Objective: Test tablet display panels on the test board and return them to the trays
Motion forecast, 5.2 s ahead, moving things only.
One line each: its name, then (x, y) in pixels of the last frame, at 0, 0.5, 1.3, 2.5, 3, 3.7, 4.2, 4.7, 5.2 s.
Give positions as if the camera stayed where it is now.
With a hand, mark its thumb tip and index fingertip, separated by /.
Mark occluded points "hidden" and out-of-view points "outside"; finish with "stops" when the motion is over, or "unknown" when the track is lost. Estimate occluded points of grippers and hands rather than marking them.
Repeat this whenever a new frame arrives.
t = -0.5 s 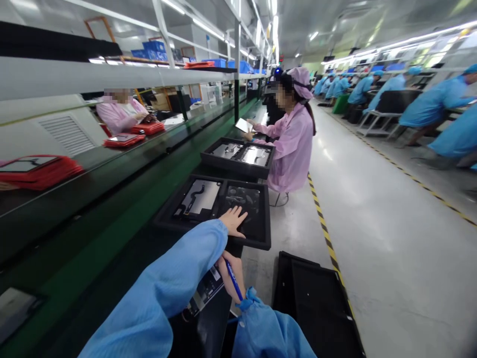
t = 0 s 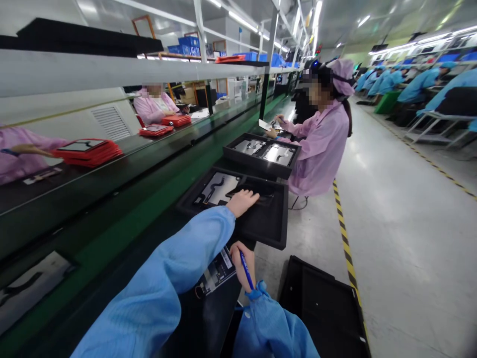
tablet display panel: (257, 199) (147, 254) (139, 280) (146, 274) (140, 288) (134, 297) (148, 275) stops
blue pen: (247, 271) (238, 272) (218, 287) (173, 286) (168, 257) (159, 272) (210, 266) stops
left hand: (248, 198)/(259, 195) (126, 284)/(129, 271) (109, 339)/(128, 324) (139, 293)/(136, 268) (141, 304)/(137, 271) (137, 288)/(144, 278) (176, 277)/(178, 272) (181, 275)/(184, 270) (182, 276)/(185, 273)
right hand: (234, 246)/(231, 256) (217, 260)/(218, 254) (192, 272)/(193, 269) (149, 279)/(161, 281) (155, 258)/(156, 252) (121, 294)/(142, 269) (193, 251)/(194, 253) stops

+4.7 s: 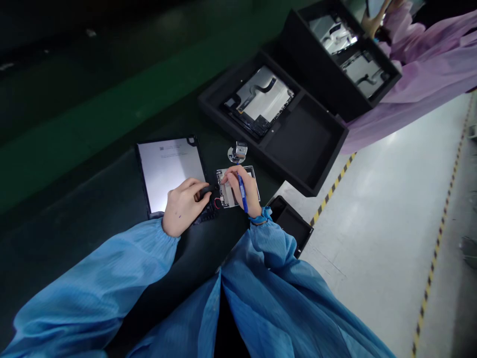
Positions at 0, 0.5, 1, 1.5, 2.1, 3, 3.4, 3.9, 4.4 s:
tablet display panel: (173, 177) (172, 177) (173, 177) (174, 179) (176, 188) (182, 198) (170, 187) (168, 187) (172, 185)
blue pen: (243, 193) (242, 193) (239, 192) (239, 191) (223, 204) (229, 186) (259, 189) (252, 186) (234, 195)
clear protective film: hidden hidden hidden hidden hidden (182, 198) (170, 187) (168, 187) (172, 185)
left hand: (208, 191)/(210, 187) (208, 192)/(210, 189) (209, 191)/(211, 187) (200, 189)/(196, 172) (123, 197)/(142, 192) (131, 177)/(159, 172) (130, 184)/(147, 178) (134, 193)/(130, 179) (132, 183)/(148, 178)
right hand: (228, 173)/(225, 176) (227, 174)/(225, 176) (225, 185)/(223, 175) (218, 177)/(222, 172) (213, 225)/(205, 171) (208, 171)/(212, 141) (244, 171)/(240, 168) (244, 173)/(241, 175) (217, 178)/(221, 158)

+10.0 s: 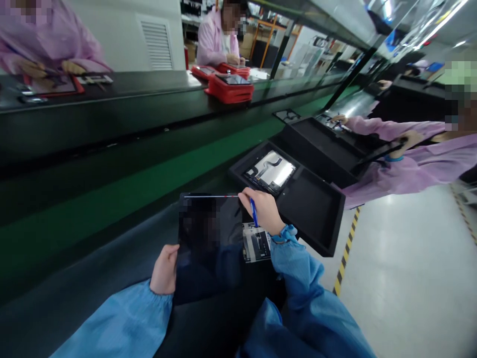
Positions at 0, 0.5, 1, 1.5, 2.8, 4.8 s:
blue pen: (253, 211) (251, 214) (253, 201) (239, 193) (231, 195) (231, 195)
clear protective film: (212, 244) (215, 242) (152, 222) (179, 213) (167, 225) (168, 225)
right hand: (239, 193)/(242, 198) (226, 202)/(236, 212) (231, 210)/(231, 171) (226, 185)/(223, 175) (219, 188)/(215, 183) (219, 188)/(215, 183)

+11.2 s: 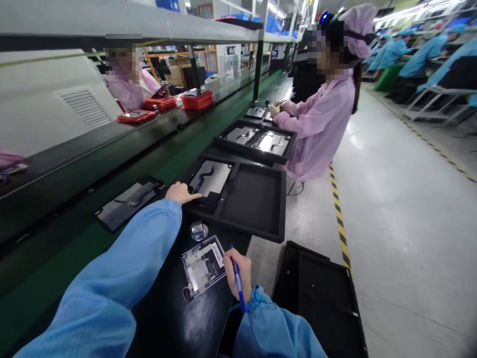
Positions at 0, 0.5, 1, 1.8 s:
tablet display panel: (208, 182) (196, 174) (178, 163) (133, 315)
blue pen: (238, 281) (236, 284) (231, 274) (209, 312)
right hand: (225, 257)/(224, 268) (225, 260)/(224, 268) (220, 255)/(220, 261) (190, 286)/(193, 278)

